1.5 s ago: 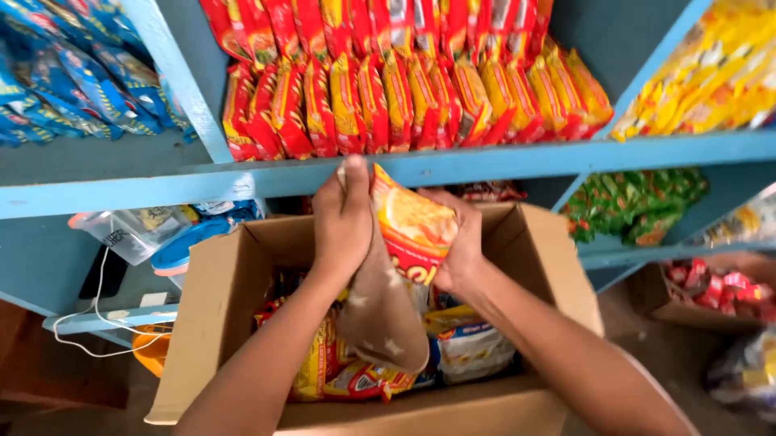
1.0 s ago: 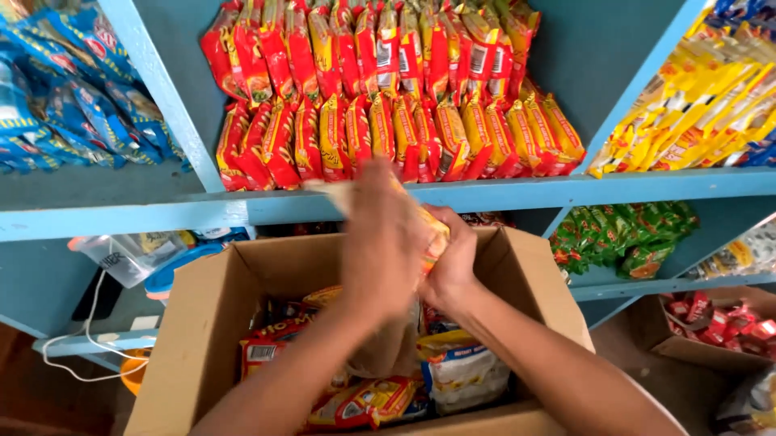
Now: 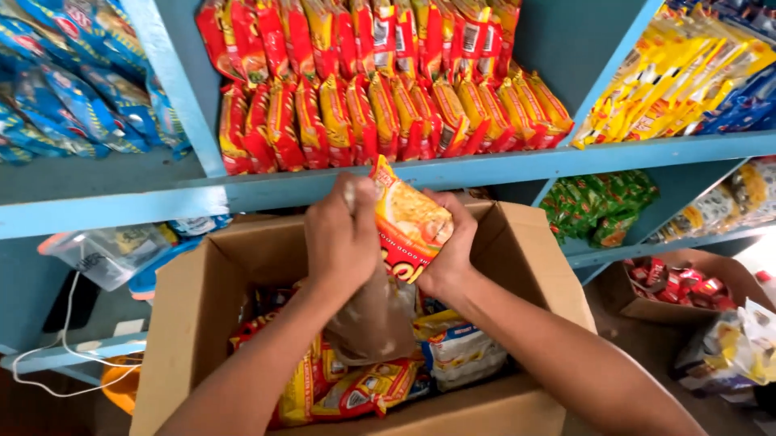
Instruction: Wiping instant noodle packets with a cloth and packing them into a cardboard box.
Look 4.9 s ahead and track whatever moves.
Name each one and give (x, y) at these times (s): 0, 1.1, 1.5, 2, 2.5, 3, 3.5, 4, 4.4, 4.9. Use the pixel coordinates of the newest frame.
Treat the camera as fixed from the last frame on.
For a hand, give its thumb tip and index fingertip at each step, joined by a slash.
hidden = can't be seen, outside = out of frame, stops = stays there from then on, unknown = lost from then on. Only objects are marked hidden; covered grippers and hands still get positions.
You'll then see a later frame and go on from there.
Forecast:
red and yellow Ho-Mi noodle packet: (407, 225) (394, 208) (397, 200) (376, 227) (393, 243) (426, 183) (442, 176) (393, 246) (403, 247) (400, 246)
brown cloth with white stars: (373, 312) (356, 307) (350, 295) (327, 298) (358, 277) (382, 257) (337, 266) (342, 279) (349, 285) (349, 287)
left hand: (371, 188)/(368, 198) (339, 178)/(350, 181) (349, 172)/(345, 174) (351, 201)/(359, 186) (360, 160)/(380, 136) (396, 202)/(389, 168) (349, 188)/(338, 197) (388, 208)/(363, 202) (405, 216)/(376, 195) (387, 212)/(370, 211)
right hand: (432, 196)/(408, 193) (414, 171)/(392, 177) (440, 180)/(409, 173) (390, 230)/(381, 190) (369, 241)/(377, 245) (412, 191)/(400, 202) (466, 141)/(469, 156) (406, 180)/(397, 173) (389, 202)/(394, 201) (387, 204)/(385, 190)

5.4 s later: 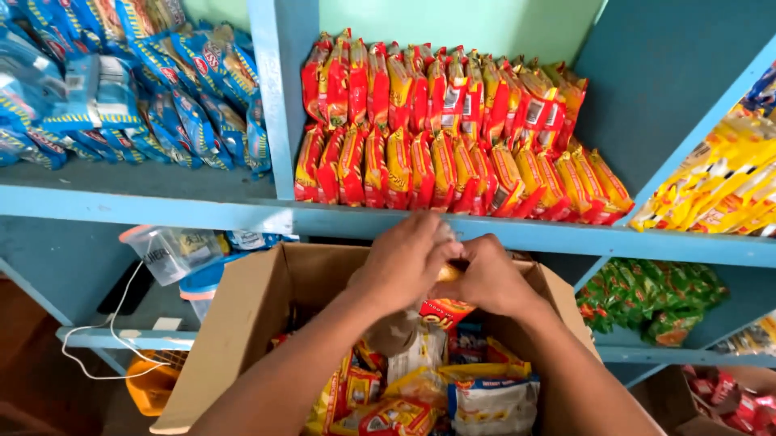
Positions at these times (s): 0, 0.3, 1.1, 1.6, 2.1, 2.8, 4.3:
red and yellow Ho-Mi noodle packet: (444, 303) (433, 297) (468, 240) (496, 224) (483, 220) (446, 278) (448, 280)
brown cloth with white stars: (392, 325) (369, 329) (410, 314) (437, 306) (396, 302) (372, 302) (374, 304)
left hand: (454, 246)/(443, 231) (424, 206)/(408, 224) (433, 200)/(424, 207) (459, 218)/(440, 216) (434, 229)/(429, 220) (419, 238)/(439, 221) (464, 226)/(446, 209)
right hand: (431, 292)/(436, 273) (423, 292)/(427, 276) (489, 229)/(485, 218) (536, 218)/(517, 213) (527, 202)/(529, 200) (444, 241)/(444, 243) (459, 239)/(452, 255)

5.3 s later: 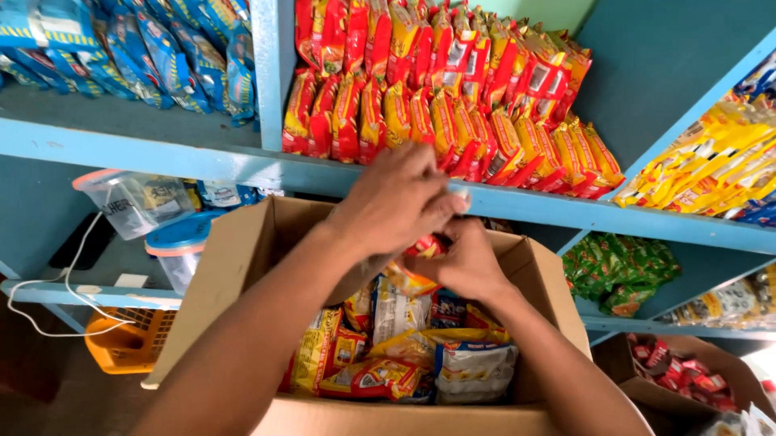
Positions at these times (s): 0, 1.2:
red and yellow Ho-Mi noodle packet: (416, 262) (421, 231)
left hand: (461, 204)/(438, 192) (433, 150)/(405, 173)
right hand: (405, 261)/(405, 236) (419, 247)/(422, 222)

